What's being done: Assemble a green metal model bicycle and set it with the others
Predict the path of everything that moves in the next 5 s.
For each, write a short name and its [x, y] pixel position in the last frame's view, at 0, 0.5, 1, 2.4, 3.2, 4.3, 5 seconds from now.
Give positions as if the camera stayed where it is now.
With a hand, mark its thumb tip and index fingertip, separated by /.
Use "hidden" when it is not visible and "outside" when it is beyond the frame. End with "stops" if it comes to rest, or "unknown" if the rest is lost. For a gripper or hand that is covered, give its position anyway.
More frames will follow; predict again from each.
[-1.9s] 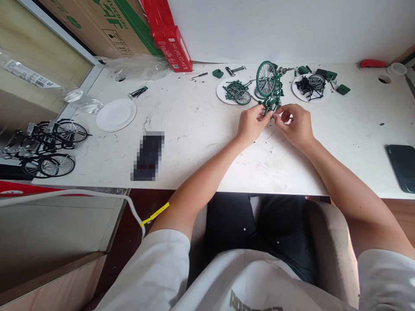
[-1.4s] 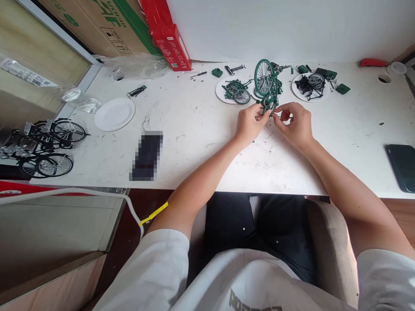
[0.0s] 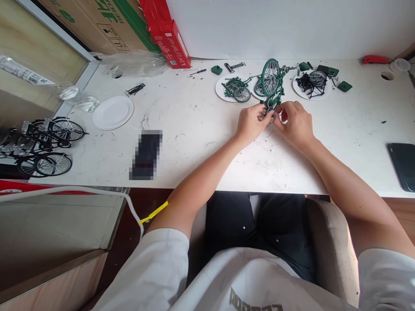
left hand: [273, 112]/[268, 116] [274, 111]/[270, 115] [274, 111]/[269, 115] [272, 117]/[273, 100] [272, 109]/[274, 101] [277, 115]/[275, 104] [277, 112]/[274, 101]
right hand: [273, 115]/[277, 116] [274, 112]/[278, 117] [272, 114]/[277, 114] [277, 110]/[279, 110] [276, 109]/[277, 105] [274, 112]/[278, 113] [277, 111]/[277, 110]

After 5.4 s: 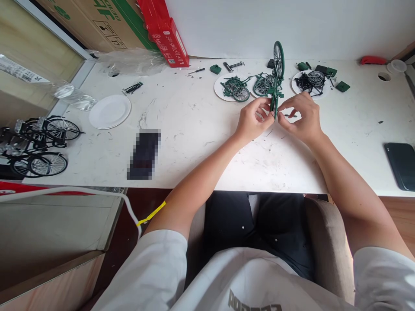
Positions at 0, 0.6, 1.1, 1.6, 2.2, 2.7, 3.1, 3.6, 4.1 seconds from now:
green model bicycle: [277, 81] [276, 82] [273, 81] [275, 84] [274, 83] [271, 82] [273, 82] [268, 84] [272, 84]

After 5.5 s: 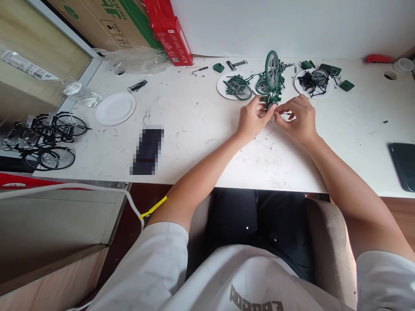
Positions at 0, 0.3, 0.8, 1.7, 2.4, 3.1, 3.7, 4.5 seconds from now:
green model bicycle: [273, 83] [273, 82] [251, 75] [249, 77] [257, 87] [256, 83] stops
small green kickstand: hidden hidden [249, 136] [266, 115] [268, 111] stops
left hand: [274, 107]/[273, 96] [276, 106]/[273, 97] [263, 87]/[256, 96] [260, 86]/[260, 92] [265, 90]/[266, 99] [266, 94]/[266, 99] [266, 97]/[267, 100] [268, 94]/[266, 100]
right hand: [274, 111]/[274, 115] [273, 110]/[276, 118] [252, 141]/[247, 133] [270, 114]/[267, 113] [275, 109]/[272, 110] stops

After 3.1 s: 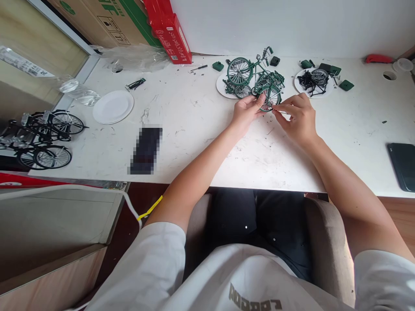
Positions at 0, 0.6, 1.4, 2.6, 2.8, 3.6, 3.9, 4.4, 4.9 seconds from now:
left hand: [265, 93]/[266, 98] [265, 96]/[267, 99] [267, 93]/[266, 99] [273, 100]/[266, 97] [274, 100]/[268, 98] [273, 100]/[267, 100] [274, 103]/[268, 100] [275, 101]/[266, 102] [267, 97]/[261, 97]
right hand: [274, 110]/[270, 108] [275, 109]/[271, 109] [272, 109]/[272, 111] [272, 111]/[272, 111] [271, 112]/[271, 111] [269, 114]/[272, 112] [270, 112]/[272, 112] [267, 117]/[271, 114] [277, 121]/[272, 126]

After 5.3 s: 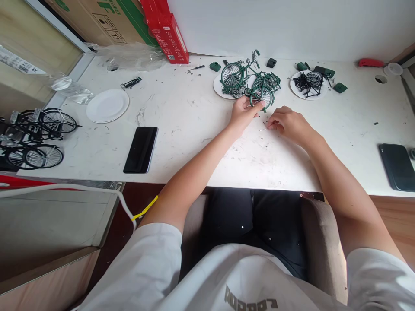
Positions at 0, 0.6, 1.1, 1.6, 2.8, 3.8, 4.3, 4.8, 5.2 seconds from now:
green model bicycle: [248, 83] [240, 81] [245, 81] [246, 79] [254, 85] [255, 87] [255, 87] [252, 86] [249, 85]
small green kickstand: [264, 110] [255, 110] [259, 114] [260, 114] [264, 117] [266, 118] [266, 118] [264, 115] [261, 114]
left hand: [266, 101]/[258, 100] [261, 96]/[255, 92] [268, 96]/[257, 93] [269, 97]/[258, 91] [269, 107]/[262, 96] [268, 105]/[265, 100] [269, 104]/[265, 99] [266, 102]/[262, 97] [264, 100]/[260, 94]
right hand: [273, 126]/[269, 129] [273, 113]/[273, 115] [269, 116]/[274, 118] [270, 115]/[275, 120] [268, 114]/[269, 114] [270, 111]/[274, 113] [269, 112]/[273, 113] [268, 116]/[274, 114] [264, 141]/[266, 140]

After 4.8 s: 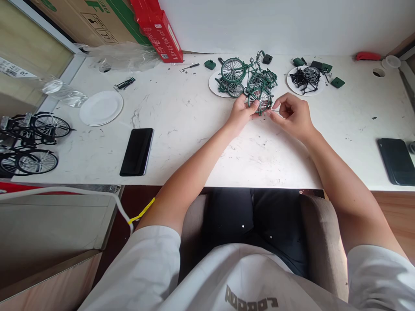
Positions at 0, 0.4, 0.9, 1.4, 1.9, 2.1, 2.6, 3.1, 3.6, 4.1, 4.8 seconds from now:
green model bicycle: [248, 83] [245, 82] [246, 82] [247, 83] [251, 84] [253, 85] [255, 84] [256, 84] [255, 86] [257, 84] [258, 84]
thin metal rod: hidden [262, 136] [260, 135] [261, 119] [265, 109] [264, 108] [265, 108] stops
left hand: [263, 99]/[258, 94] [261, 97]/[256, 91] [261, 98]/[256, 92] [260, 99]/[256, 94] [264, 103]/[260, 98] [265, 103]/[262, 99] [267, 105]/[264, 101] [268, 105]/[265, 102] stops
right hand: [264, 114]/[271, 111] [262, 139]/[263, 138] [260, 139]/[261, 139] [261, 121]/[263, 122] [264, 110]/[266, 111] [264, 110]/[265, 111] [264, 109]/[266, 111] [264, 111]/[267, 111] [265, 112]/[266, 111] [264, 110]/[267, 112] [265, 112]/[269, 113]

